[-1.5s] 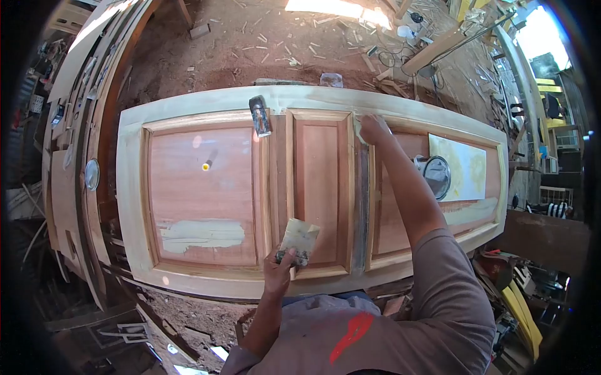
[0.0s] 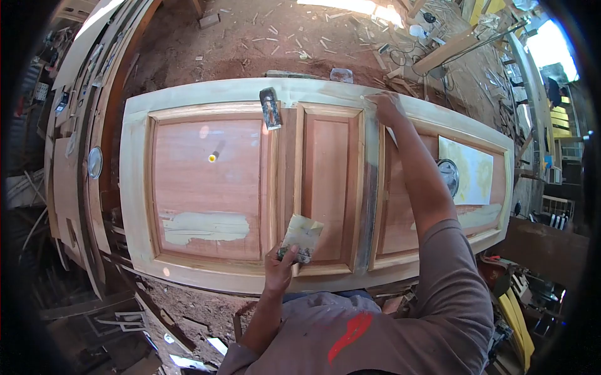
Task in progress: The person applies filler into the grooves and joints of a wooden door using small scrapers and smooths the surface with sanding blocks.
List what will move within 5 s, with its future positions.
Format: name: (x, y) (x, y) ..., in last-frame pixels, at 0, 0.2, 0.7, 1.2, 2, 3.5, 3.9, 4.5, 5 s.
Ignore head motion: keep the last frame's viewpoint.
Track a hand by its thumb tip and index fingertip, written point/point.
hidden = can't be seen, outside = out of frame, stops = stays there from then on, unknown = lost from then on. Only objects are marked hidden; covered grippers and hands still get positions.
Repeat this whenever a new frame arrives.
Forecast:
wide metal scraper with green grip: (300, 238) (301, 237) (299, 236) (292, 237) (282, 236) (305, 239) (301, 236) (315, 258) (329, 281)
narrow filler-coated scraper: (372, 98) (371, 100) (369, 103) (380, 104) (379, 105) (383, 119) (374, 122) (371, 207) (364, 266)
left hand: (294, 246)/(297, 239) (295, 246)/(298, 239) (293, 245)/(296, 239) (285, 247)/(289, 239) (275, 245)/(281, 238) (298, 246)/(302, 239) (295, 245)/(298, 237) (309, 267)/(311, 257) (323, 290)/(324, 278)
right hand: (381, 106)/(367, 97) (382, 105)/(364, 100) (380, 107)/(364, 106) (383, 110)/(373, 105) (387, 109)/(379, 108) (387, 129)/(377, 119) (381, 130)/(371, 125) (375, 216)/(370, 212) (370, 270)/(365, 264)

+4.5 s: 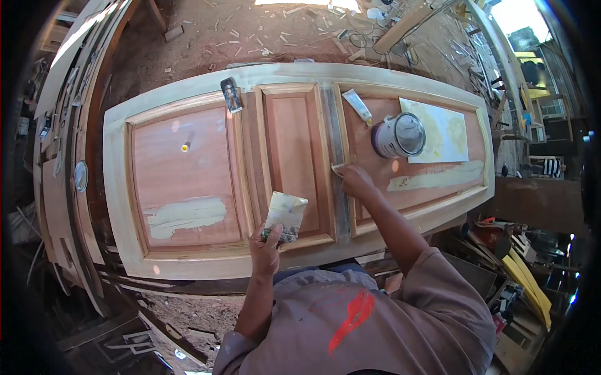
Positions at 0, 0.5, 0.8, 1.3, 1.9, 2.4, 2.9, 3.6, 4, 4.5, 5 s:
wide metal scraper with green grip: (285, 217) (302, 237) (292, 226) (287, 204) (288, 197) (293, 195) (303, 208) (287, 200) (290, 198) (310, 227) (301, 230)
narrow filler-coated scraper: (339, 170) (344, 231) (344, 150) (331, 104) (328, 86) (328, 105) (342, 194) (330, 90) (335, 126) (347, 212) (342, 185)
left hand: (279, 226)/(281, 217) (297, 247)/(297, 236) (287, 236)/(286, 226) (281, 213)/(282, 206) (282, 205)/(284, 198) (287, 203)/(288, 196) (297, 216)/(298, 209) (280, 209)/(284, 203) (283, 205)/(284, 198) (305, 237)/(305, 226) (295, 240)/(295, 228)
right hand: (344, 177)/(339, 174) (351, 234)/(345, 229) (350, 158)/(341, 144) (331, 120)/(327, 105) (336, 90)/(326, 82) (335, 115)/(329, 111) (342, 209)/(338, 196) (332, 95)/(329, 94) (340, 135)/(334, 132) (347, 223)/(344, 218) (345, 192)/(341, 188)

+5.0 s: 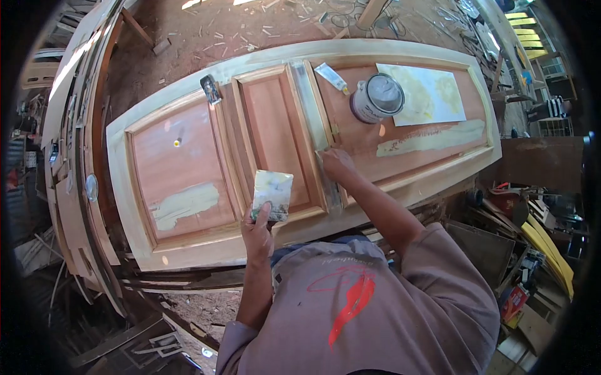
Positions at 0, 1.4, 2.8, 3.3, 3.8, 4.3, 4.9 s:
wide metal scraper with green grip: (271, 195) (305, 229) (308, 239) (243, 229) (220, 262) (199, 255) (164, 245)
narrow filler-coated scraper: (322, 154) (377, 203) (354, 243) (392, 204) (359, 218) (267, 242) (259, 247)
left hand: (266, 205)/(267, 194) (298, 237)/(296, 225) (283, 256)/(300, 245) (243, 242)/(238, 231) (220, 269)/(218, 263) (196, 260)/(196, 254) (160, 251)/(164, 245)
right hand: (325, 160)/(322, 157) (377, 213)/(372, 193) (369, 247)/(348, 224) (398, 208)/(390, 195) (359, 222)/(354, 213) (273, 250)/(263, 238) (262, 258)/(258, 243)

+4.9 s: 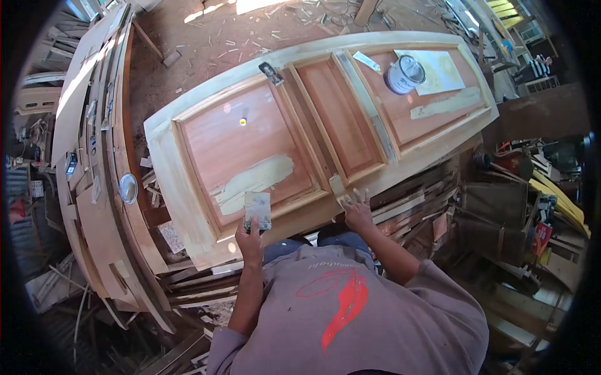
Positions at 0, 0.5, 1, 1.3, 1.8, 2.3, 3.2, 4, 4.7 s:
wide metal scraper with green grip: (257, 210) (255, 210) (262, 204) (260, 200) (256, 205) (254, 200) (238, 200) (250, 194) (253, 183)
narrow filler-coated scraper: (344, 201) (341, 193) (325, 158) (343, 193) (320, 148) (343, 201) (342, 196) (281, 71) (285, 69)
left hand: (254, 217)/(255, 212) (253, 217)/(254, 213) (259, 211)/(257, 204) (258, 207)/(256, 201) (253, 211)/(252, 206) (251, 207)/(249, 199) (235, 206)/(237, 201) (247, 200)/(247, 198) (251, 187)/(251, 186)
right hand: (348, 210)/(342, 198) (346, 204)/(339, 195) (327, 167)/(323, 158) (342, 203)/(338, 194) (325, 154)/(320, 150) (351, 205)/(343, 199) (349, 198)/(341, 194) (281, 70)/(277, 68) (285, 77)/(282, 70)

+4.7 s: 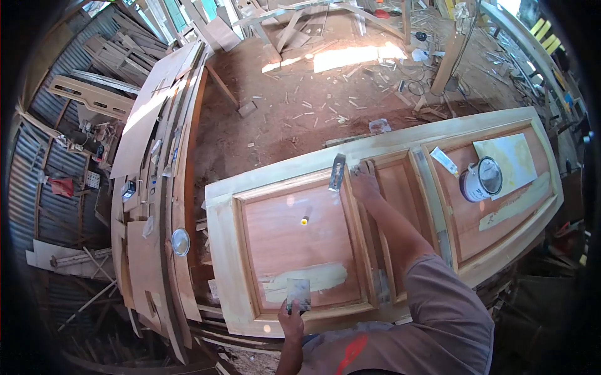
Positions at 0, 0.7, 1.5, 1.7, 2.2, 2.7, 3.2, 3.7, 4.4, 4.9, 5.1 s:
wide metal scraper with green grip: (299, 295) (292, 291) (295, 288) (298, 290) (296, 285) (291, 294) (284, 284) (300, 312) (368, 362) (433, 355) (467, 341)
narrow filler-coated scraper: (356, 170) (357, 159) (359, 176) (363, 202) (380, 291) (363, 163) (365, 202) (384, 303) outside (476, 354) (499, 337)
left hand: (296, 300)/(297, 296) (289, 297)/(292, 295) (290, 295)/(292, 290) (294, 297)/(295, 291) (292, 292)/(293, 284) (285, 300)/(287, 292) (279, 293)/(282, 284) (291, 319)/(294, 308) (354, 359)/(362, 360) (425, 355)/(430, 353) (462, 339)/(466, 338)
right hand: (355, 181)/(353, 170) (354, 173)/(354, 171) (361, 190)/(361, 190) (366, 213)/(367, 212) (380, 303)/(378, 295) (365, 167)/(365, 167) (371, 212)/(372, 210) (383, 316)/(382, 313) outside (458, 363)/(476, 355) (488, 345)/(505, 333)

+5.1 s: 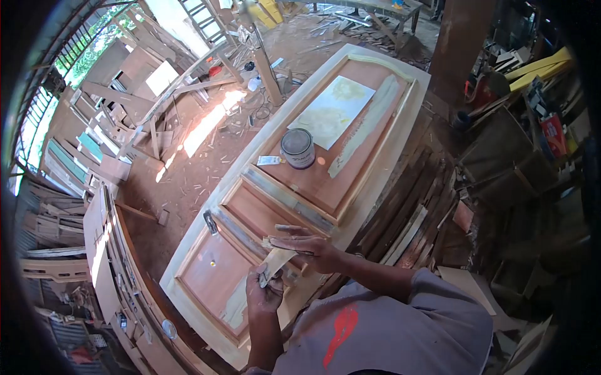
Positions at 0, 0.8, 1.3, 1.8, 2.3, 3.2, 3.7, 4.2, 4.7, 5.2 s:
wide metal scraper with green grip: (275, 263) (302, 239) (281, 261) (216, 257) (256, 278) (241, 302) (242, 306) (240, 304) (232, 297) (233, 293)
narrow filler-coated scraper: (286, 247) (320, 221) (300, 248) (308, 233) (283, 247) (303, 219) (282, 248) (262, 262) (248, 249) (278, 273)
left hand: (260, 264)/(267, 262) (286, 239)/(299, 232) (262, 259)/(275, 258) (206, 266)/(206, 251) (259, 278)/(249, 265) (245, 306)/(242, 306) (240, 309)/(240, 307) (238, 307)/(238, 305) (230, 299)/(233, 297) (231, 295)/(233, 293)
right hand: (290, 257)/(273, 241) (322, 234)/(310, 216) (303, 261)/(289, 249) (315, 242)/(305, 230) (298, 241)/(282, 242) (310, 214)/(304, 216) (283, 253)/(280, 251) (267, 267)/(258, 261) (251, 253)/(249, 250) (282, 274)/(280, 272)

